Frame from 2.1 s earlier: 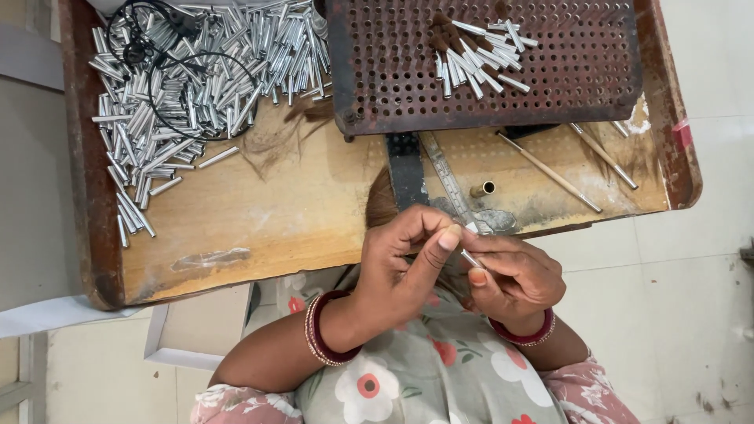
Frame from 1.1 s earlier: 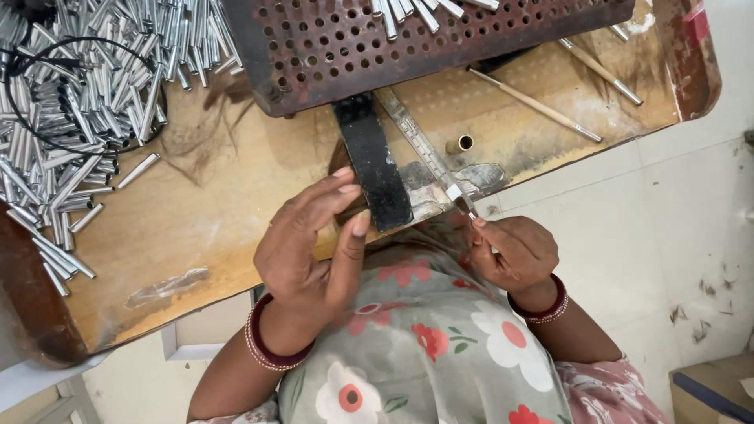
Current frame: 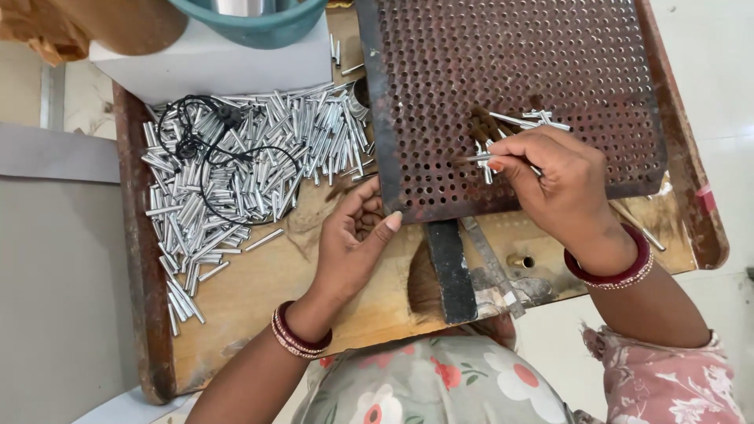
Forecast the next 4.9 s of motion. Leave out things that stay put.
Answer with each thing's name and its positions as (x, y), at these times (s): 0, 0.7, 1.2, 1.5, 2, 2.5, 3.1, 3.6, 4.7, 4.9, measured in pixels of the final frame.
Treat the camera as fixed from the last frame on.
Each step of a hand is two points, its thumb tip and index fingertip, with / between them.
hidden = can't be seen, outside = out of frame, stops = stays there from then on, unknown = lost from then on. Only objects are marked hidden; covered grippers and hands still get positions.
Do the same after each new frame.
silver ferrule with brown bristles: hidden hidden hidden (509, 161) (507, 170) (479, 177) hidden hidden hidden hidden
silver ferrule with brown bristles: hidden hidden hidden hidden hidden hidden (511, 169) (495, 194) hidden hidden
left hand: (398, 218)/(389, 177) (400, 223)/(391, 182) (405, 225)/(396, 184) (404, 226)/(394, 186) (402, 227)/(393, 186) (404, 228)/(395, 186) (403, 229)/(394, 189) stops
right hand: (492, 158)/(496, 149) (441, 166)/(474, 161) (511, 165)/(523, 161) (513, 177)/(524, 168) (526, 166)/(530, 163) (484, 178)/(505, 170) (521, 181)/(527, 169) (509, 190)/(518, 182) (497, 171)/(508, 167) (520, 165)/(530, 160)

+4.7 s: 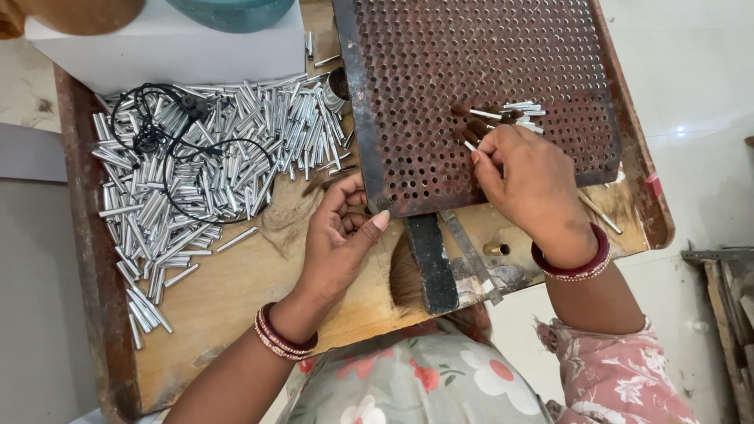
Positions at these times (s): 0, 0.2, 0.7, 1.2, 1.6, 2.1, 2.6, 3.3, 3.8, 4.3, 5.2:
silver ferrule with brown bristles: hidden (523, 146) (431, 158) hidden hidden hidden hidden hidden hidden hidden hidden
silver ferrule with brown bristles: hidden hidden hidden hidden (490, 147) (454, 155) hidden hidden hidden hidden hidden
silver ferrule with brown bristles: hidden hidden hidden hidden hidden hidden hidden (436, 123) (453, 128) (441, 160) hidden
right hand: (478, 154)/(488, 151) (502, 148)/(511, 144) (447, 151)/(451, 142) (398, 159)/(442, 153) (499, 157)/(506, 147) (472, 149)/(478, 141) (426, 152)/(457, 148) (463, 125)/(455, 111) (467, 132)/(469, 127) (452, 153)/(462, 146) (447, 154)/(445, 142)

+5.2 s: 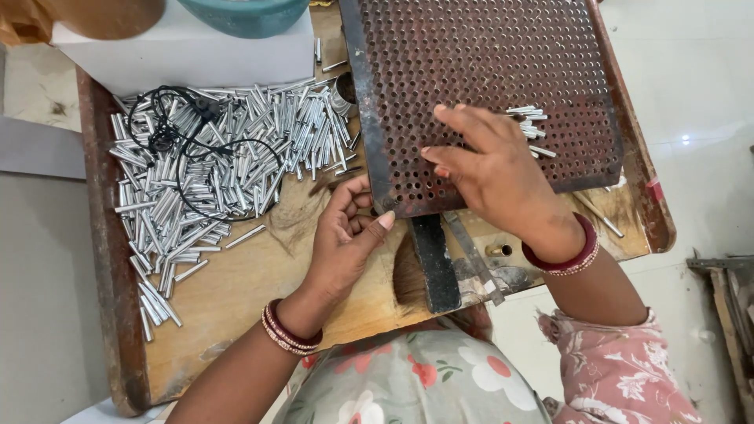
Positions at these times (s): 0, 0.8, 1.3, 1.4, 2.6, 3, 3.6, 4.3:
silver ferrule with brown bristles: hidden (494, 150) (465, 158) (462, 160) hidden hidden hidden hidden
silver ferrule with brown bristles: hidden hidden hidden hidden (496, 162) (471, 156) hidden hidden
silver ferrule with brown bristles: hidden hidden hidden hidden hidden hidden (507, 171) (471, 169)
right hand: (447, 155)/(445, 144) (509, 156)/(513, 152) (477, 155)/(485, 148) (471, 154)/(484, 149) (511, 162)/(515, 149) (482, 153)/(495, 148) (516, 178)/(523, 173) (478, 168)/(498, 164)

